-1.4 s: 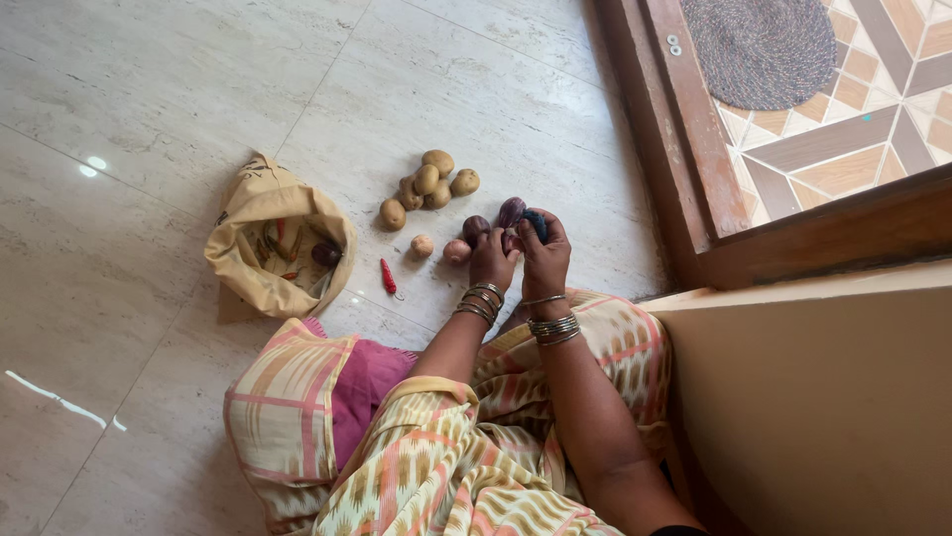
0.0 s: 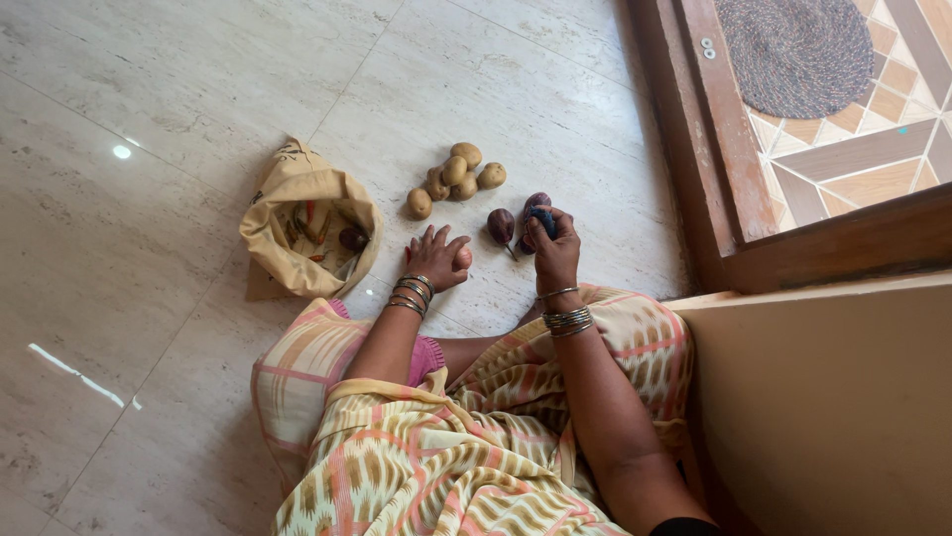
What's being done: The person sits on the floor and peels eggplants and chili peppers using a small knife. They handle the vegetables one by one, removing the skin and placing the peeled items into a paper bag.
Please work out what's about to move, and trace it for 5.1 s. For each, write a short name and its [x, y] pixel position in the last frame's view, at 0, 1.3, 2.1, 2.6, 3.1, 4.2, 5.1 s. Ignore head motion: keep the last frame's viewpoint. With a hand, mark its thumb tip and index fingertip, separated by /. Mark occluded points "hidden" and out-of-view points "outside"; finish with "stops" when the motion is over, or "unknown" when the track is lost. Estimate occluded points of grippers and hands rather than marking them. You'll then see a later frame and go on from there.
small blue peeler: [541, 222] [529, 227] [455, 285] [485, 254] [461, 272] [488, 252] [485, 254]
long-stemmed purple eggplant: [353, 238] hidden [448, 258] [471, 270] [458, 258] [472, 272] [471, 275]
left hand: [463, 277]/[466, 238] [311, 209]/[326, 220] [434, 236]/[444, 256] [464, 250]/[475, 245] [445, 241]/[464, 252] [464, 245]/[475, 256] [466, 249]/[476, 258]
right hand: [532, 219]/[536, 211] [517, 229]/[520, 217] [456, 289]/[449, 277] [483, 258]/[484, 245] [466, 274]/[460, 261] [482, 258]/[490, 246] [481, 261]/[487, 248]

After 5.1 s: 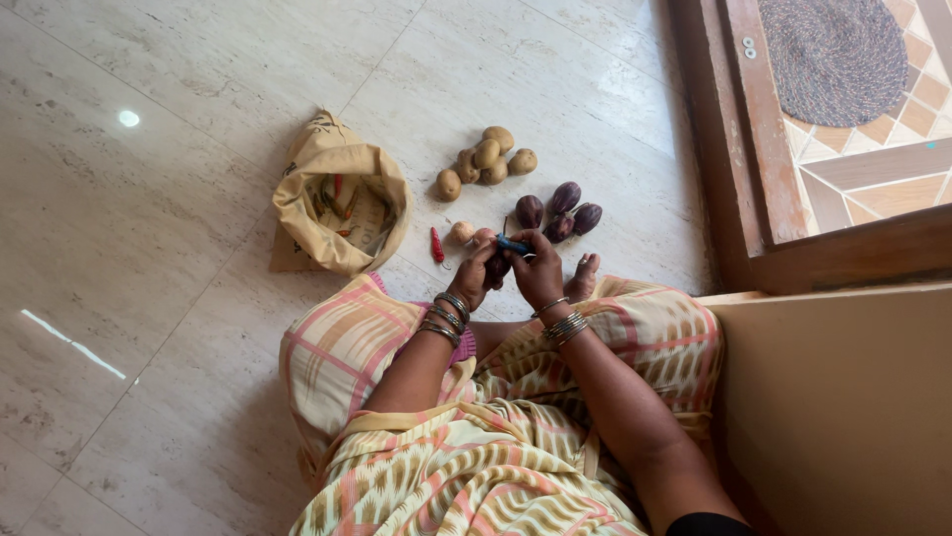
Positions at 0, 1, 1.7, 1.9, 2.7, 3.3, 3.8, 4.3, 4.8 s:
small blue peeler: [513, 244] [508, 247] [517, 243] [506, 248] [516, 243] [498, 254] [505, 251] [516, 245] [493, 260]
long-stemmed purple eggplant: [497, 265] [492, 260] [498, 264] [493, 263] [498, 262] [487, 255] [491, 258] [500, 262] [488, 247]
left hand: [492, 239]/[501, 248] [484, 236]/[496, 236] [495, 239]/[501, 249] [487, 235]/[497, 241] [492, 238]/[502, 237] [479, 233]/[494, 228] [485, 240]/[502, 223] [496, 246]/[506, 234] [478, 237]/[490, 225]
right hand: [508, 251]/[516, 239] [504, 254]/[511, 240] [511, 248]/[518, 236] [506, 256]/[512, 242] [512, 249]/[517, 235] [502, 264]/[501, 247] [504, 259]/[506, 245] [513, 252]/[518, 238] [498, 266]/[497, 253]

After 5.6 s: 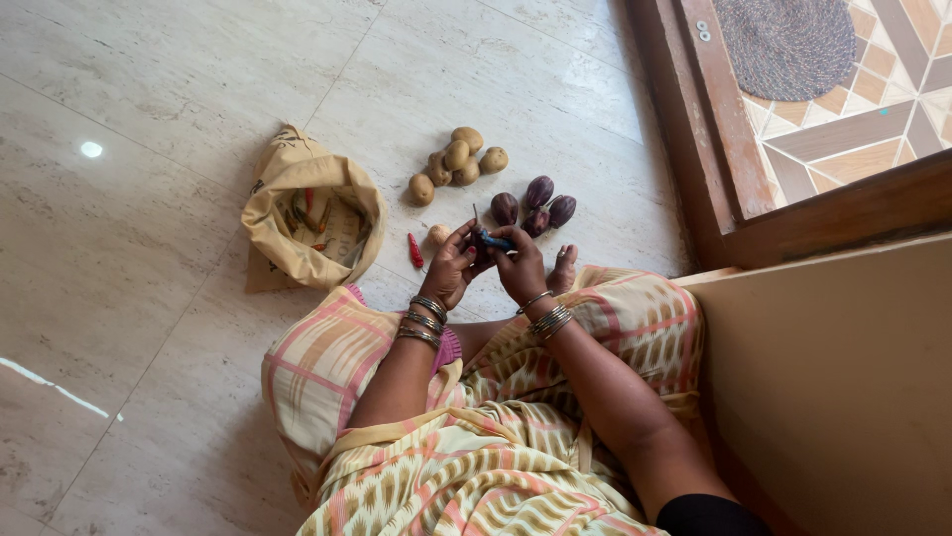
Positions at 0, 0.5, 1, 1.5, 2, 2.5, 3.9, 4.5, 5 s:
small blue peeler: [495, 241] [496, 238] [486, 248] [501, 238] [482, 254] [503, 238] [483, 260] [499, 242] [492, 246]
left hand: [475, 247]/[476, 221] [473, 244]/[475, 222] [469, 243]/[468, 224] [477, 254]/[486, 230] [467, 242]/[462, 222] [489, 256]/[486, 232] [469, 249]/[469, 233] [483, 258]/[485, 234] [478, 256]/[484, 240]
right hand: [491, 249]/[494, 235] [490, 246]/[494, 233] [485, 257]/[483, 241] [495, 243]/[496, 230] [479, 261]/[476, 247] [499, 243]/[502, 231] [478, 266]/[481, 253] [495, 249]/[499, 236] [490, 254]/[492, 239]

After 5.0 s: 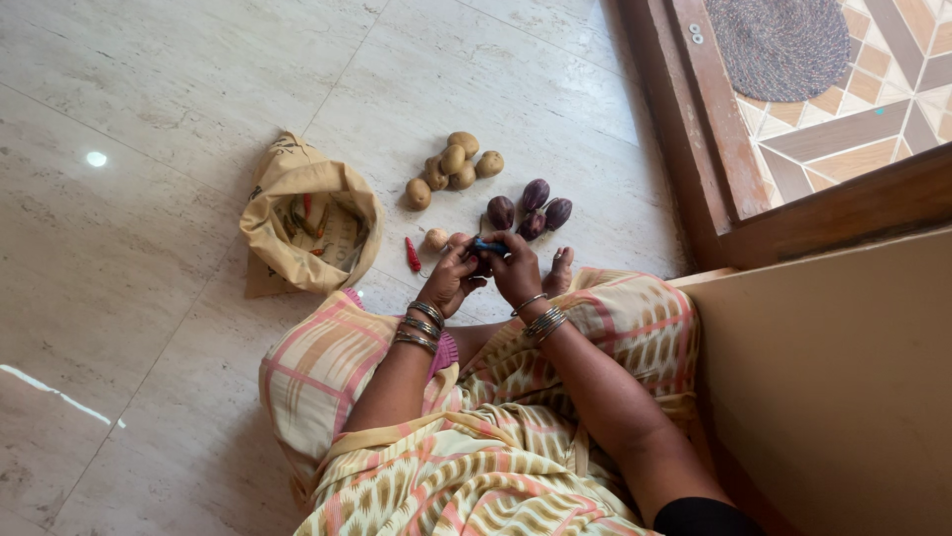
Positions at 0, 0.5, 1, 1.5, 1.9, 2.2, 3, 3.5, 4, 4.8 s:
small blue peeler: [489, 246] [482, 254] [499, 241] [479, 257] [498, 242] [493, 243] [496, 241] [471, 260] [494, 235] [489, 240]
long-stemmed purple eggplant: [480, 259] [470, 251] [484, 258] [466, 245] [483, 259] [478, 257] [478, 259] [454, 242] [477, 255] [473, 261]
left hand: [476, 256]/[481, 240] [469, 251]/[472, 233] [476, 255]/[487, 240] [464, 248]/[469, 231] [481, 259]/[487, 245] [481, 256]/[485, 239] [485, 263]/[487, 243] [457, 243]/[458, 229] [463, 243]/[481, 243] [466, 249]/[476, 245]
right hand: [487, 254]/[489, 239] [483, 260]/[481, 246] [492, 247]/[496, 235] [479, 264]/[479, 251] [492, 247]/[495, 234] [490, 249]/[493, 235] [489, 246]/[494, 233] [468, 265]/[467, 253] [488, 241]/[492, 229] [483, 244]/[486, 233]

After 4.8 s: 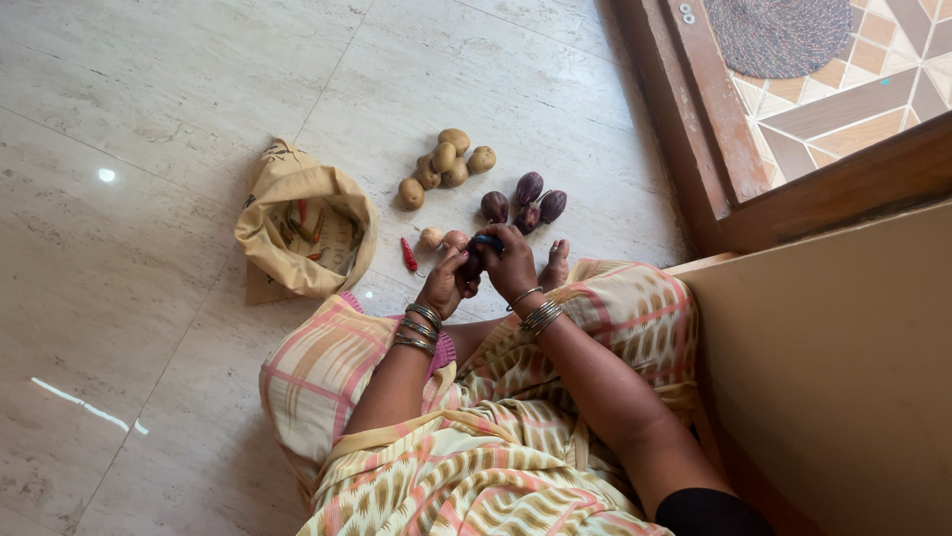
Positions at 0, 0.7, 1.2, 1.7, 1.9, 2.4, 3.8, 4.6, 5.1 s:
small blue peeler: [486, 241] [465, 255] [467, 258] [473, 246] [477, 245] [456, 269] [481, 244] [481, 242] [454, 275]
long-stemmed purple eggplant: [472, 262] [459, 258] [460, 254] [465, 265] [469, 266] [449, 253] [476, 265] [469, 260] [448, 252]
left hand: [464, 250]/[474, 246] [450, 248]/[461, 233] [451, 243]/[462, 234] [459, 247]/[468, 237] [464, 249]/[473, 240] [443, 239]/[452, 236] [471, 256]/[481, 243] [463, 244]/[472, 242] [436, 239]/[453, 240]
right hand: [481, 245]/[483, 234] [473, 263]/[469, 244] [471, 262]/[464, 246] [479, 251]/[472, 239] [482, 250]/[477, 237] [462, 270]/[456, 262] [486, 250]/[486, 236] [485, 248]/[484, 232] [458, 279]/[448, 268]

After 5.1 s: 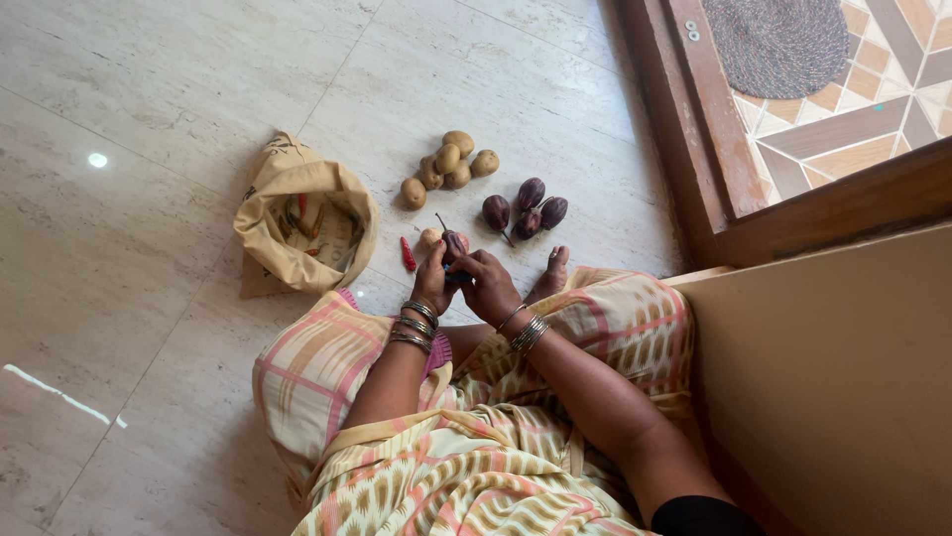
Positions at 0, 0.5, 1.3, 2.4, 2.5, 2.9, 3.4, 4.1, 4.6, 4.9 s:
small blue peeler: [458, 275] [486, 248] [480, 249] [481, 251] [476, 257] [461, 268] [482, 254] [482, 253] [469, 268] [471, 263]
long-stemmed purple eggplant: [452, 252] [475, 267] [470, 268] [469, 267] [466, 260] [458, 253] [468, 267] [468, 269] [460, 255] [463, 255]
left hand: [441, 239]/[458, 240] [469, 252]/[477, 253] [464, 251]/[475, 246] [459, 249]/[473, 251] [455, 247]/[469, 245] [449, 244]/[460, 241] [460, 247]/[471, 250] [462, 247]/[472, 250] [450, 241]/[466, 236] [455, 242]/[466, 239]
right hand: [462, 280]/[452, 268] [487, 254]/[484, 240] [486, 255]/[480, 241] [483, 257]/[482, 245] [478, 263]/[477, 247] [467, 275]/[468, 256] [480, 258]/[482, 246] [478, 258]/[480, 246] [473, 271]/[470, 260] [472, 266]/[471, 254]

